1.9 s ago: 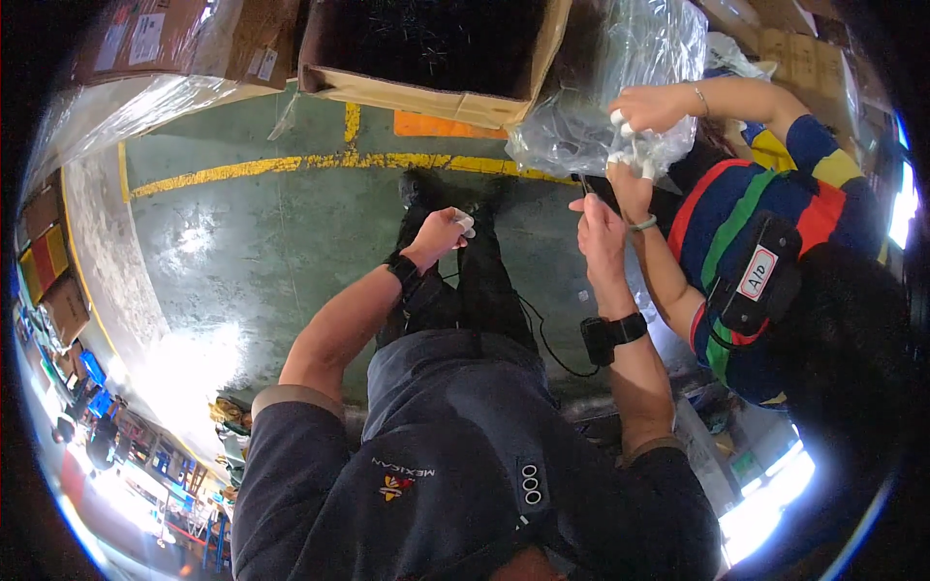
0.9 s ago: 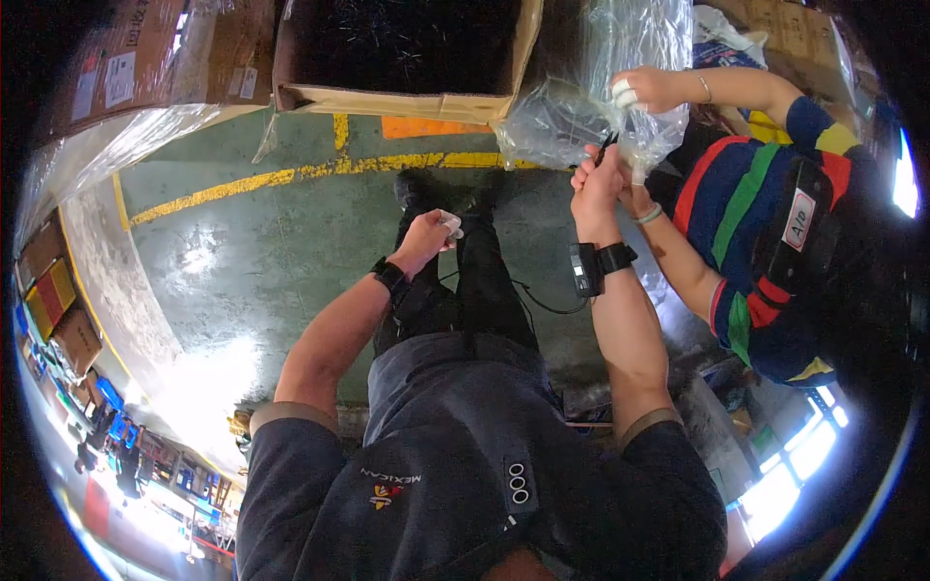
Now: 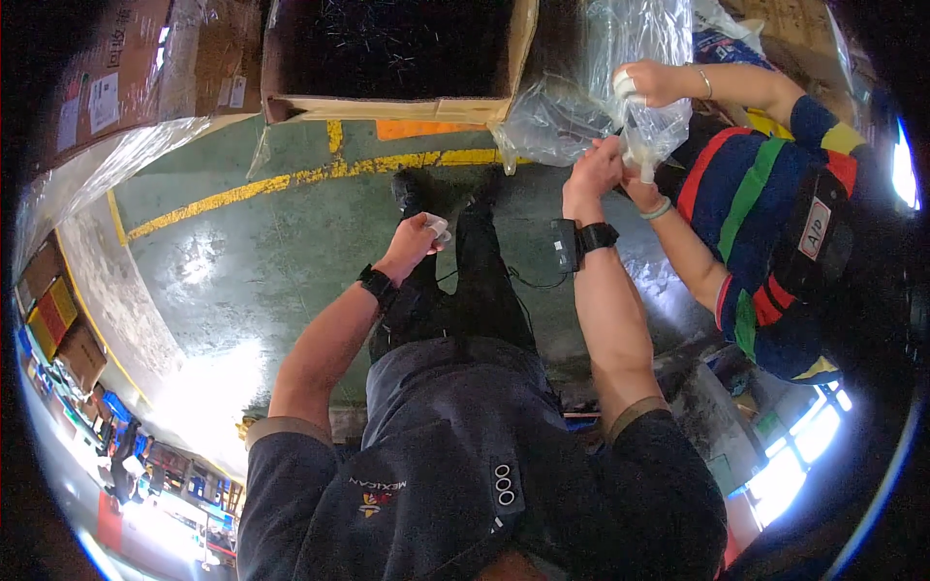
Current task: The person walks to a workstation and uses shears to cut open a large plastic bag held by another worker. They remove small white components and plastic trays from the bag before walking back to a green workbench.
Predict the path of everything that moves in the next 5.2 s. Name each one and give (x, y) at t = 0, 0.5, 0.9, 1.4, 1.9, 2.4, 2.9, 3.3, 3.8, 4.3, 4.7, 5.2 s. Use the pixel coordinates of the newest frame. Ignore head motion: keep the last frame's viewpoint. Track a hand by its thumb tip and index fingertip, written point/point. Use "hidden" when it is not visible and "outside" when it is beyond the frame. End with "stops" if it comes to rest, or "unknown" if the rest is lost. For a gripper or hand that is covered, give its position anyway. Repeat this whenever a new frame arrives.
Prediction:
small black shears: (616, 135) (596, 160) (570, 188) (544, 219) (574, 230) (603, 222) (602, 225) (593, 209) (603, 131) (630, 124) (618, 132) (552, 219)
left hand: (442, 223)/(445, 227) (442, 225)/(444, 227) (444, 226)/(446, 228) (449, 226)/(451, 227) (449, 218)/(450, 220) (444, 222)/(446, 224) (499, 188)/(497, 189) (507, 198)/(506, 200) (475, 223)/(478, 226) (463, 232)/(465, 236) (468, 228)/(471, 231) (463, 221)/(466, 225)
right hand: (615, 139)/(597, 143) (597, 167)/(578, 175) (570, 195)/(551, 208) (545, 228)/(530, 243) (576, 238)/(559, 253) (604, 232)/(584, 246) (604, 238)/(583, 249) (596, 221)/(578, 234) (601, 133)/(587, 147) (624, 129)/(614, 137) (619, 136)/(611, 144) (555, 226)/(551, 239)

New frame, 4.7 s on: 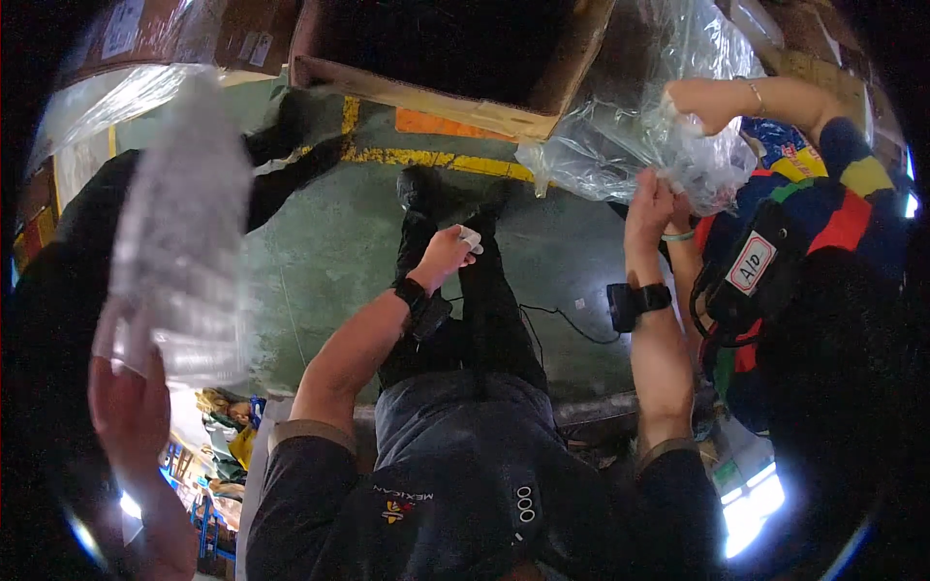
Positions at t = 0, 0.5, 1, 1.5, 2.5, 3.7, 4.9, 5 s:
small black shears: (650, 168) (568, 245) (583, 267) (561, 278) (602, 182) (628, 151) (611, 203) (610, 215)
large clear plastic bag of trays: (647, 105) (647, 105) (647, 105) (647, 105) (647, 105) (668, 110) stops
left hand: (477, 238)/(479, 241) (474, 230)/(475, 234) (456, 233)/(457, 237) (444, 233)/(446, 235) (460, 233)/(461, 236) (604, 122)/(604, 121) (574, 127)/(569, 122) (569, 128)/(564, 126)
right hand: (650, 173)/(639, 179) (570, 253)/(562, 265) (584, 276)/(574, 286) (561, 283)/(555, 295) (602, 191)/(599, 206) (624, 155)/(620, 168) (608, 205)/(604, 217) (609, 221)/(603, 233)

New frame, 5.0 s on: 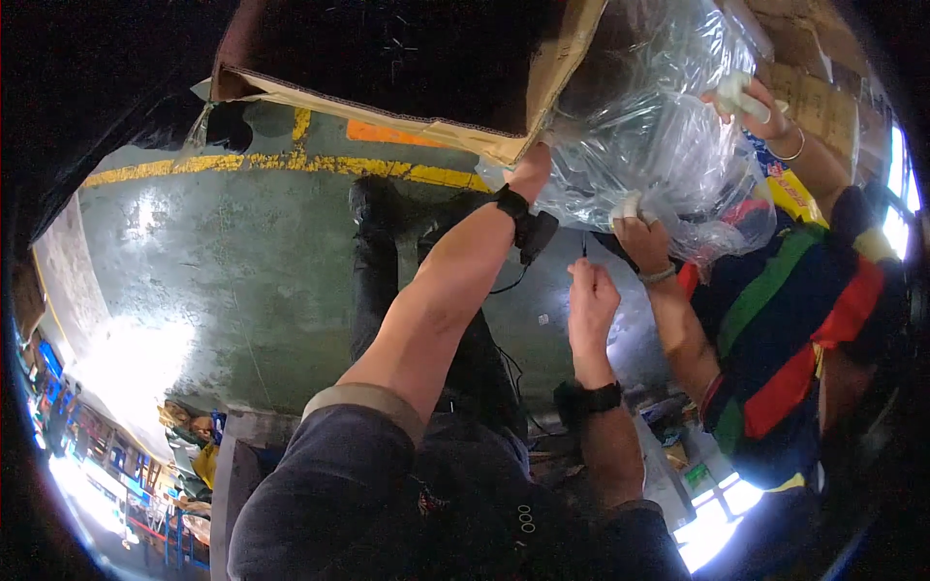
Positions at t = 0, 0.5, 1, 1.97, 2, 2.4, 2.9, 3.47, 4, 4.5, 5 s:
small black shears: (584, 254) (550, 311) (627, 209) (667, 119) (668, 119) (666, 113) (656, 113) (653, 114) (674, 108) stops
large clear plastic bag of trays: (651, 134) (640, 115) stops
left hand: (541, 143)/(535, 140) (488, 200)/(506, 204) (521, 233)/(524, 234) (511, 218)/(517, 224) (511, 218)/(518, 225) (505, 220)/(510, 225) (495, 222)/(504, 227) (497, 222)/(504, 227) (502, 219)/(509, 225) (501, 219)/(506, 225) (491, 221)/(501, 224)
right hand: (583, 262)/(574, 273) (551, 319)/(543, 329) (627, 216)/(608, 225) (661, 117)/(637, 124) (661, 116)/(638, 123) (664, 109)/(640, 119) (655, 114)/(631, 124) (654, 117)/(627, 126) (671, 107)/(646, 121) (670, 109)/(648, 122) (664, 117)/(645, 130)

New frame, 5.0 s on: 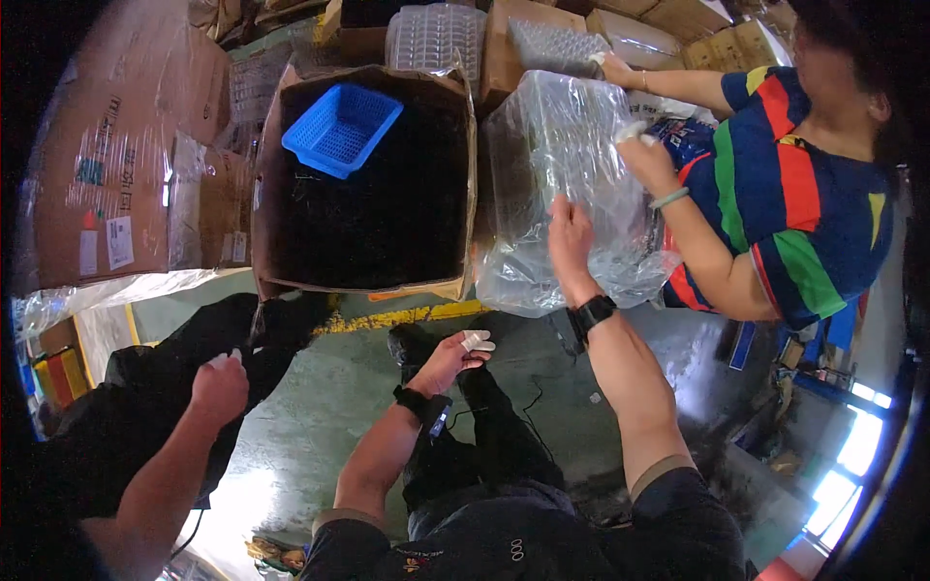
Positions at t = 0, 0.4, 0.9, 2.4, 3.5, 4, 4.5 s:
small black shears: (564, 193) (518, 324) (531, 375) (534, 396) (566, 406) (564, 420) (553, 437)
left hand: (475, 336)/(487, 335) (462, 340)/(474, 338) (459, 341)/(470, 341) (418, 388)/(426, 386) (351, 410)/(358, 404) (339, 400)/(346, 395) (333, 391)/(339, 387)
right hand: (560, 201)/(555, 218) (521, 331)/(522, 349) (531, 380)/(535, 392) (538, 401)/(540, 412) (566, 407)/(567, 417) (562, 421)/(563, 431) (549, 438)/(550, 443)

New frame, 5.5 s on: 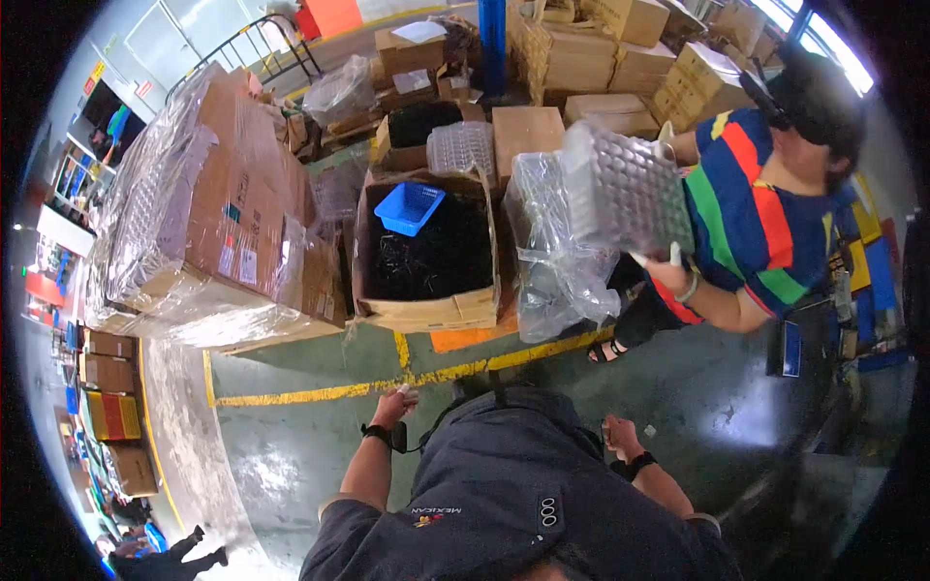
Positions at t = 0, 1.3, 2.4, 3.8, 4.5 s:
small black shears: (606, 420) hidden (214, 414) (145, 516) (152, 552)
left hand: (407, 385)/(413, 387) (382, 507)/(387, 504) (337, 541)/(343, 537) (238, 558)/(239, 554) (206, 576)/(207, 575)
right hand: (611, 418)/(604, 425) (542, 429)/(552, 428) (218, 417)/(222, 416) (145, 517)/(147, 514) (164, 484)/(164, 481)

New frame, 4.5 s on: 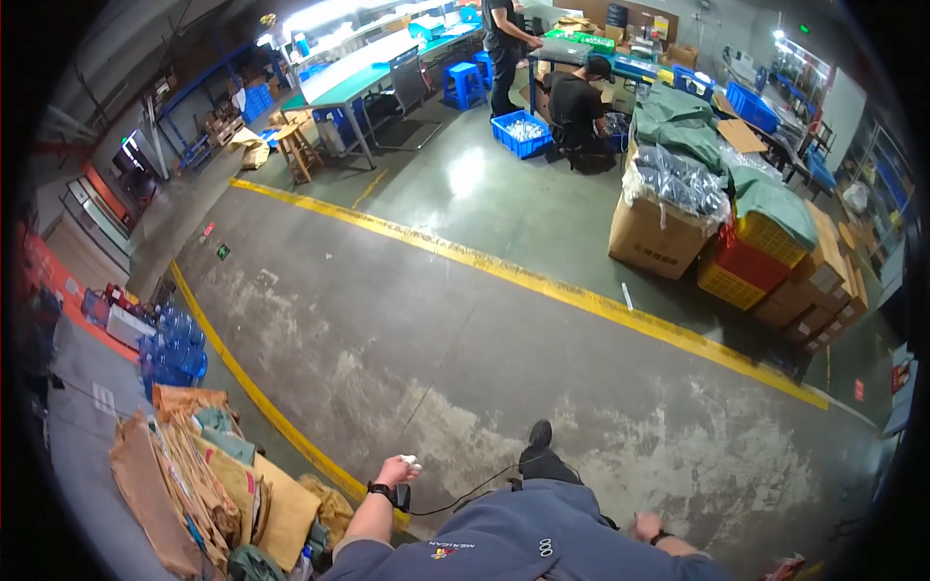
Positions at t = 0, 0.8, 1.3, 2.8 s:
small black shears: (516, 378) (423, 198) (412, 133) (337, 61)
left hand: (412, 460)/(415, 459) (414, 202)/(419, 203) (413, 130)/(417, 131) (334, 167)/(336, 170)
right hand: (634, 521)/(636, 526) (431, 196)/(430, 201) (420, 132)/(417, 137) (339, 61)/(341, 65)

